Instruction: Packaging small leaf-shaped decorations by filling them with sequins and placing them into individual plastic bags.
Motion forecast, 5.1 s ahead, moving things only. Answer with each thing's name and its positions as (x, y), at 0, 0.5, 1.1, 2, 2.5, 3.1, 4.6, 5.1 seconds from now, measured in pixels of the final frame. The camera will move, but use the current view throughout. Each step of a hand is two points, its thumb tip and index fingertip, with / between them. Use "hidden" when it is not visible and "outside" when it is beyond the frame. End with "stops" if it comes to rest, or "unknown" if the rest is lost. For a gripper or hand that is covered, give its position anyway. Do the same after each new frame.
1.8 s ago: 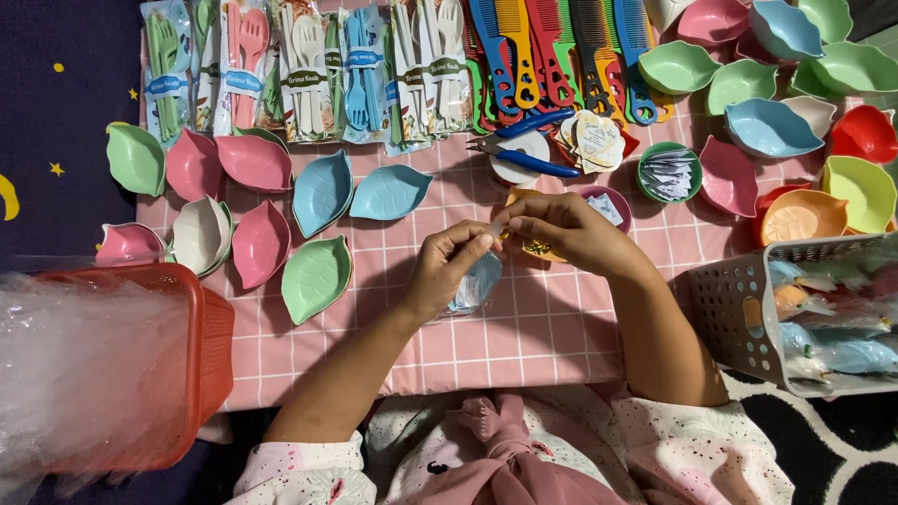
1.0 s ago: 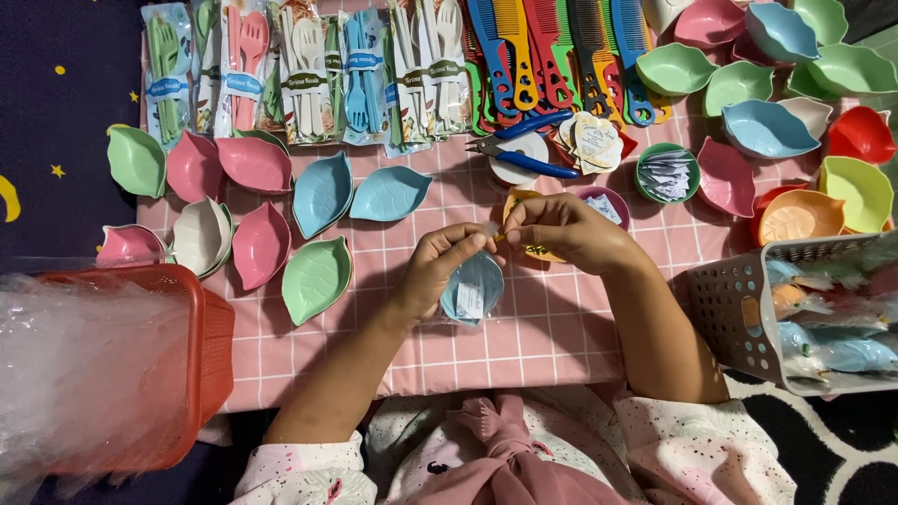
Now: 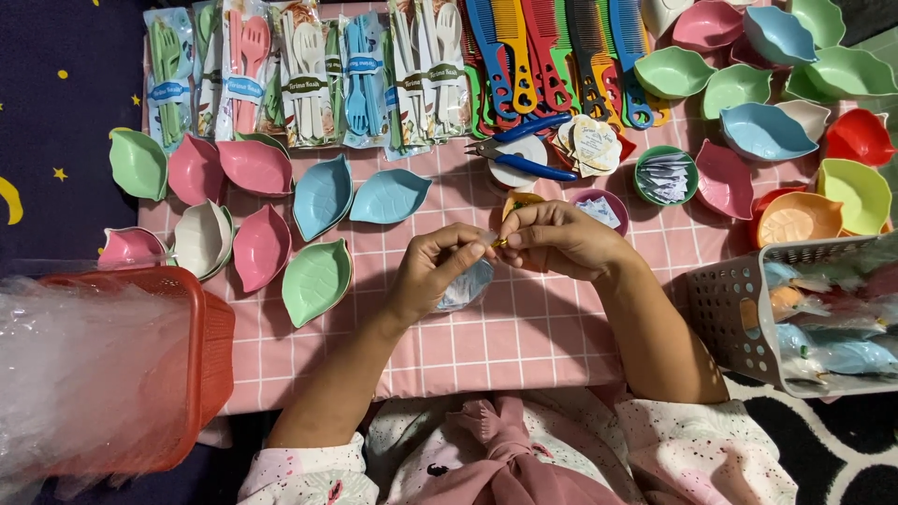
blue leaf dish in clear bag: (464, 283) (458, 268) (465, 283) (460, 263) (482, 276) (493, 273) (471, 268) (484, 238)
gold twist tie: (498, 243) (490, 245) (496, 244) (503, 228) (481, 235) (480, 237) (480, 246) (480, 251)
left hand: (486, 245)/(493, 256) (487, 248)/(490, 259) (485, 245)/(494, 259) (463, 225)/(476, 227) (473, 231)/(477, 246) (478, 243)/(486, 230) (470, 244)/(463, 231) (476, 245)/(471, 240)
right hand: (509, 242)/(504, 247) (499, 240)/(492, 234) (503, 240)/(503, 243) (512, 229)/(513, 229) (483, 243)/(488, 240) (486, 236)/(488, 236) (478, 248)/(475, 243) (485, 245)/(490, 246)

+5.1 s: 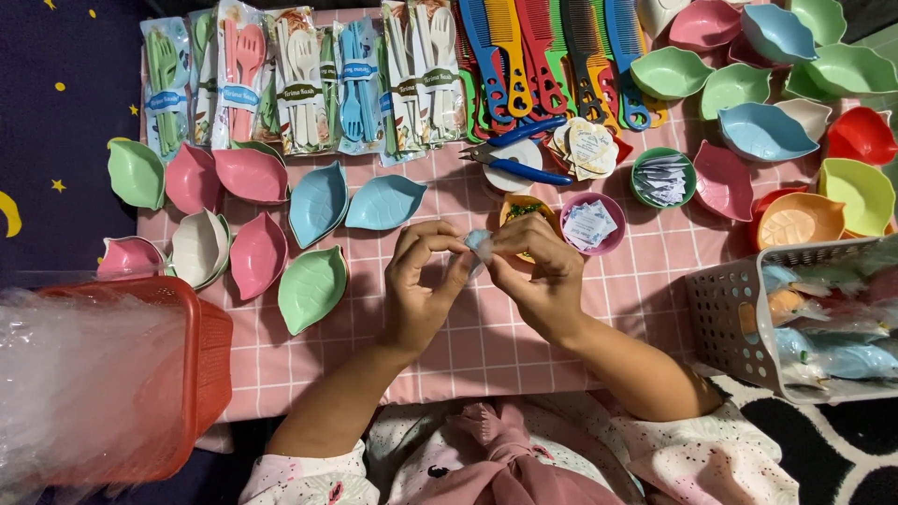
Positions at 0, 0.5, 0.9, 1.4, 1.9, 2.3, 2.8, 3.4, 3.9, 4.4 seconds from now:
blue leaf dish in clear bag: (477, 247) (478, 242) (487, 235) (492, 242) (463, 263) (477, 286) (477, 290) (469, 273) (476, 267) (483, 275)
gold twist tie: (473, 260) (473, 266) (474, 281) (477, 278) hidden hidden hidden hidden hidden hidden
left hand: (470, 254)/(464, 249) (459, 262)/(466, 264) (463, 286)/(468, 280) (469, 281)/(472, 272) (481, 265)/(479, 246) (478, 254)/(478, 245) (481, 253)/(484, 243) (463, 236)/(468, 228) (466, 242)/(470, 223) (471, 255)/(476, 252)
right hand: (478, 255)/(483, 255) (474, 273)/(479, 275) (480, 287)/(482, 300) (480, 285)/(480, 296) (478, 255)/(481, 247) (483, 243)/(478, 223) (478, 241)/(476, 240) (473, 241)/(476, 232) (473, 241)/(469, 234) (474, 261)/(477, 255)

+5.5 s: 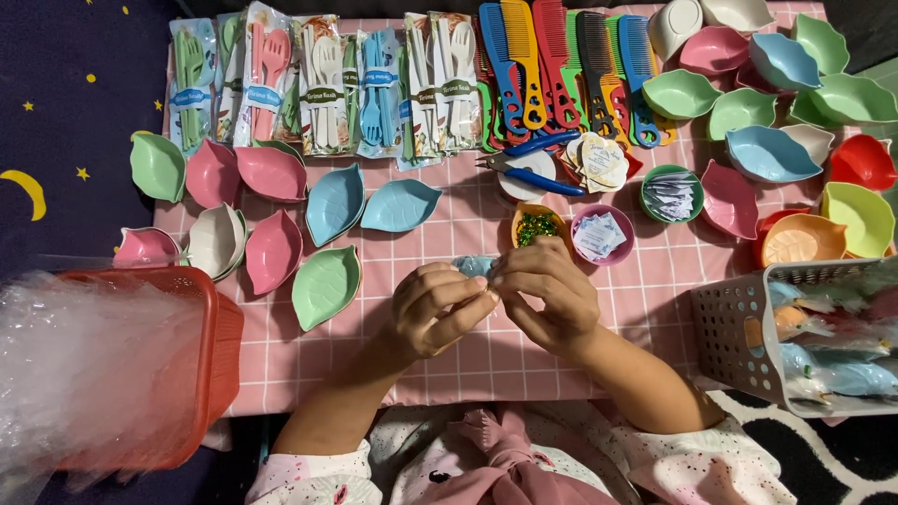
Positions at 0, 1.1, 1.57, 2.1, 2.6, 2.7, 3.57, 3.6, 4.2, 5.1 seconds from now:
blue leaf dish in clear bag: (476, 269) (491, 292) (512, 254) (505, 258) (505, 259) (505, 259) (505, 264) (504, 265) (491, 267) (510, 263)
left hand: (478, 288)/(496, 298) (469, 244)/(477, 249) (513, 282)/(481, 216) (516, 264)/(506, 249) (509, 263)/(503, 251) (508, 264)/(502, 251) (510, 263)/(501, 261) (504, 257)/(498, 260) (482, 246)/(486, 261) (486, 282)/(541, 285)
right hand: (497, 285)/(496, 288) (484, 256)/(480, 255) (541, 217)/(539, 216) (532, 219)/(531, 217) (531, 222)/(529, 220) (530, 223)/(529, 221) (530, 209)/(520, 222) (530, 210)/(521, 223) (506, 238)/(518, 220) (528, 221)/(545, 205)

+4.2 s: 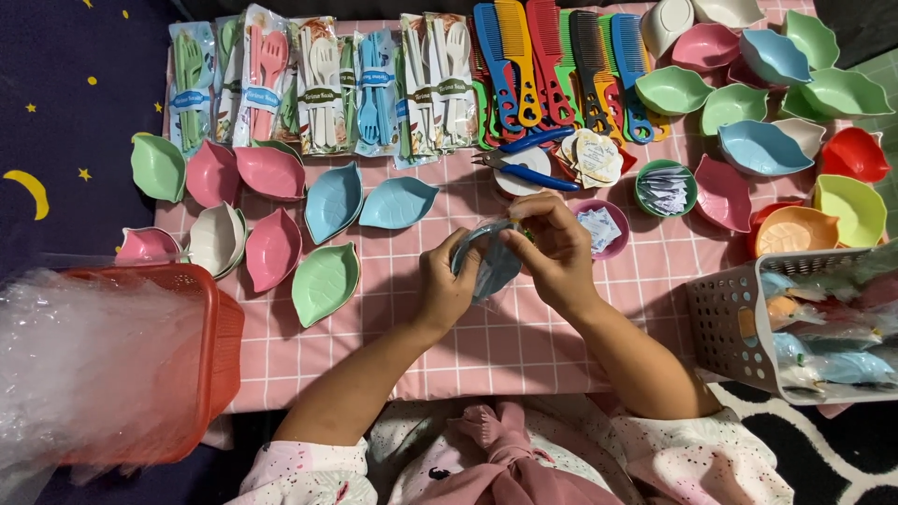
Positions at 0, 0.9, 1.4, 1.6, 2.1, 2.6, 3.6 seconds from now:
blue leaf dish in clear bag: (487, 261) (506, 256) (501, 240) (498, 238) (491, 234) (487, 213) outside
left hand: (479, 240)/(483, 255) (482, 275)/(537, 277) (458, 224)/(497, 261) (460, 220)/(487, 243) (450, 218)/(480, 233) (446, 218)/(459, 251) (479, 243)/(485, 214)
right hand: (502, 231)/(513, 214) (523, 214)/(539, 199) (544, 195)/(542, 191) (548, 190)/(540, 197) (542, 189)/(532, 192) (489, 231)/(519, 170) outside

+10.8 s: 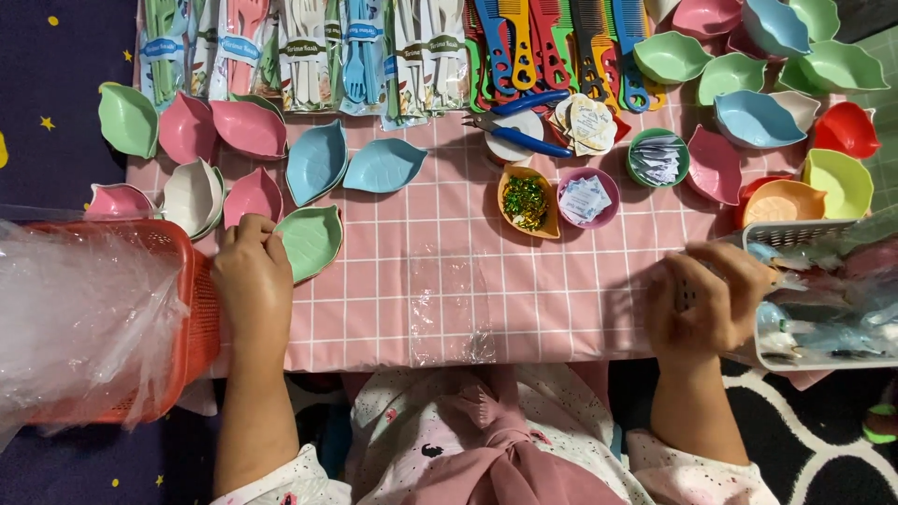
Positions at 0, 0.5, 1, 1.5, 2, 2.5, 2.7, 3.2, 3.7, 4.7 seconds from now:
green leaf dish: (309, 243) (463, 207) (503, 178) (487, 193) (488, 217) (474, 281) (484, 263) (481, 252) (468, 263) (467, 259)
clear plastic bag: (449, 306) (449, 306) (449, 306) (471, 291) (435, 299) (434, 296) (441, 279) (467, 264) (459, 265) (455, 262)
left hand: (270, 237)/(272, 232) (429, 203)/(423, 197) (433, 270)/(431, 238) (447, 250)/(451, 247) (460, 223)/(465, 218) (479, 228)/(486, 225) (461, 222)/(468, 202) (479, 235)/(491, 231) (479, 222)/(487, 233) (466, 219)/(484, 219)
right hand: (667, 263)/(668, 255) (487, 186)/(491, 151) (542, 142)/(539, 133) (518, 163)/(517, 153) (508, 180)/(508, 172) (489, 235)/(488, 234) (505, 220)/(501, 217) (502, 205)/(508, 218) (487, 209)/(487, 200) (576, 211)/(587, 183)

